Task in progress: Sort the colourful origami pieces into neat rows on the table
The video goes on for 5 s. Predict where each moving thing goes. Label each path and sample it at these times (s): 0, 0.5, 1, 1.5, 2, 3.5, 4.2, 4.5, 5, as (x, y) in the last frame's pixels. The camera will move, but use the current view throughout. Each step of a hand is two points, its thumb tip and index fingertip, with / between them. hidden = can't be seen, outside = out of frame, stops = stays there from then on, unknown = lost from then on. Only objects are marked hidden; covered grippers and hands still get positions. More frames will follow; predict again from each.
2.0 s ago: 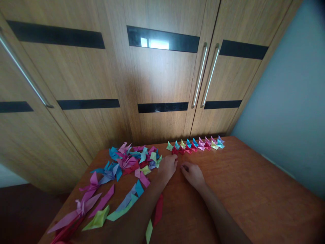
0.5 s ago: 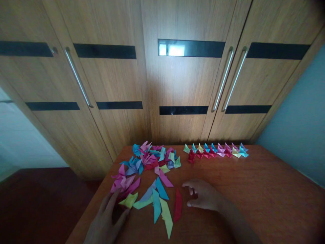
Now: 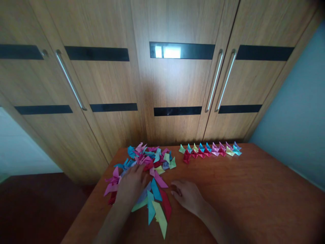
red origami boat: (148, 167) (160, 171) (171, 175) (172, 178) (173, 181) (192, 168) (189, 163) (188, 161) (187, 157)
left hand: (143, 174)/(145, 167) (148, 168)/(149, 169) (167, 182)/(171, 182) (167, 186)/(171, 177) (167, 182)/(168, 181) (190, 173)/(193, 172) (197, 160)/(197, 162) (196, 161)/(197, 161) (167, 165)/(169, 160)
right hand: (174, 192)/(171, 187) (181, 183)/(177, 184) (177, 184)/(175, 172) (179, 178)/(176, 175) (179, 179)/(177, 179) (204, 167)/(201, 167) (204, 167)/(200, 166) (204, 167)/(201, 167) (202, 169)/(199, 169)

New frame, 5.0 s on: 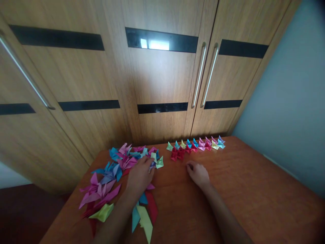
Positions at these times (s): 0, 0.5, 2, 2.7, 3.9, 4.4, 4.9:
pink origami boat: hidden hidden (156, 182) (176, 161) (187, 155) stops
left hand: (153, 167)/(155, 161) (135, 164)/(137, 158) (151, 185)/(154, 180) (147, 186)/(153, 182) (147, 190)/(154, 185) (146, 187)/(152, 183) (138, 177)/(141, 168)
right hand: (189, 166)/(186, 166) (188, 167)/(185, 166) (161, 184)/(160, 184) (182, 166)/(180, 164) (190, 159)/(192, 160) (190, 160)/(192, 161) (180, 169)/(181, 173)

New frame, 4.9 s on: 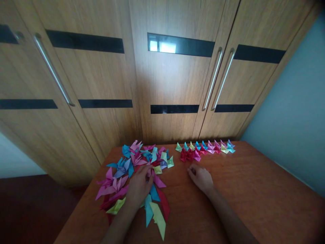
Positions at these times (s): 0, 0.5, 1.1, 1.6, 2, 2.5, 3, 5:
light blue origami boat: (154, 156) (153, 157) (152, 159) (169, 175) (175, 181) (177, 176) (180, 182) hidden
left hand: (151, 174)/(154, 166) (157, 158)/(157, 153) (153, 162)/(154, 151) (168, 180)/(170, 170) (169, 185)/(180, 181) (170, 180)/(171, 174) (177, 186)/(178, 185) (210, 154)/(209, 155)
right hand: (190, 170)/(191, 173) (190, 169)/(191, 172) (190, 170)/(191, 173) (185, 172)/(184, 175) (179, 177)/(175, 172) (183, 172)/(181, 168) (183, 175)/(180, 171) (188, 174)/(183, 173)

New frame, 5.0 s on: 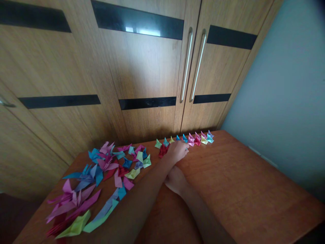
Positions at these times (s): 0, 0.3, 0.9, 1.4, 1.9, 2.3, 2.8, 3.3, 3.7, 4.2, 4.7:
red origami boat: (121, 174) (121, 174) (121, 174) (121, 174) (121, 174) (121, 176) (123, 178) (121, 173) (143, 182) (144, 181) (195, 148)
left hand: (187, 150)/(187, 150) (166, 150)/(169, 149) (120, 233)/(124, 203) (119, 187)/(123, 175) (116, 176)/(123, 165) (113, 175)/(121, 167) (115, 180)/(122, 177) (112, 176)/(118, 172) (134, 184)/(140, 180) (138, 182)/(142, 178) (138, 183)/(143, 180)
right hand: (164, 174)/(160, 173) (164, 174)/(159, 175) (160, 177)/(157, 178) (160, 176)/(158, 174) (161, 176)/(158, 175) (161, 176)/(158, 175) (161, 176)/(157, 175) (160, 177)/(157, 176) (149, 182)/(147, 176) (149, 181)/(148, 179) (197, 153)/(199, 153)

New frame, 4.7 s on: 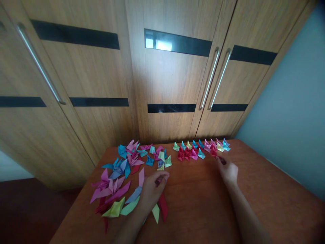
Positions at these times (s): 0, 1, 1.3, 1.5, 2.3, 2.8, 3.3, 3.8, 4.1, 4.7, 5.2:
yellow origami boat: (161, 169) (161, 169) (161, 169) (161, 169) (161, 169) (161, 169) (161, 173) (157, 170) (158, 168) (166, 180) (166, 180)
left hand: (166, 177)/(169, 175) (163, 176)/(166, 174) (161, 176)/(165, 173) (161, 176)/(165, 173) (160, 175)/(165, 174) (153, 172)/(157, 170) (160, 177)/(160, 170) (150, 172)/(154, 170) (152, 169)/(152, 167) (161, 184)/(161, 182) (161, 182)/(162, 179)
right hand: (216, 157)/(217, 158) (210, 159)/(212, 160) (210, 161)/(210, 161) (208, 161)/(207, 160) (207, 161)/(206, 159) (210, 158)/(209, 156) (177, 175)/(173, 176) (178, 174)/(174, 177) (177, 174)/(174, 177) (170, 182)/(168, 180) (171, 182)/(169, 184)

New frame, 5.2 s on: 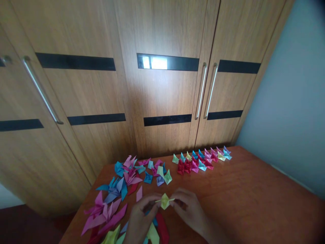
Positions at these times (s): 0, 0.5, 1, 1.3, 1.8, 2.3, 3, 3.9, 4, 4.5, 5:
yellow origami boat: (165, 201) (218, 162) (215, 163) stops
pale green origami boat: (160, 171) (160, 171) (160, 171) (160, 171) (160, 171) (160, 171) hidden (151, 195) (154, 197) (162, 202) (165, 198)
left hand: (160, 203)/(162, 199) (158, 201)/(161, 197) (156, 201)/(159, 196) (155, 202)/(159, 197) (150, 200)/(154, 194) (162, 185)/(162, 172) (155, 187)/(160, 176) (145, 188)/(150, 186) (148, 190)/(153, 192) (156, 195)/(161, 192) (161, 199)/(162, 196)
right hand: (171, 202)/(169, 205) (222, 168)/(222, 169) (219, 169)/(220, 168) (221, 169)/(223, 169) (181, 182)/(179, 176) (183, 184)/(178, 178) (183, 184)/(178, 182) (182, 185)/(178, 183) (180, 187)/(176, 185) (169, 201)/(169, 203) (172, 199)/(170, 200)

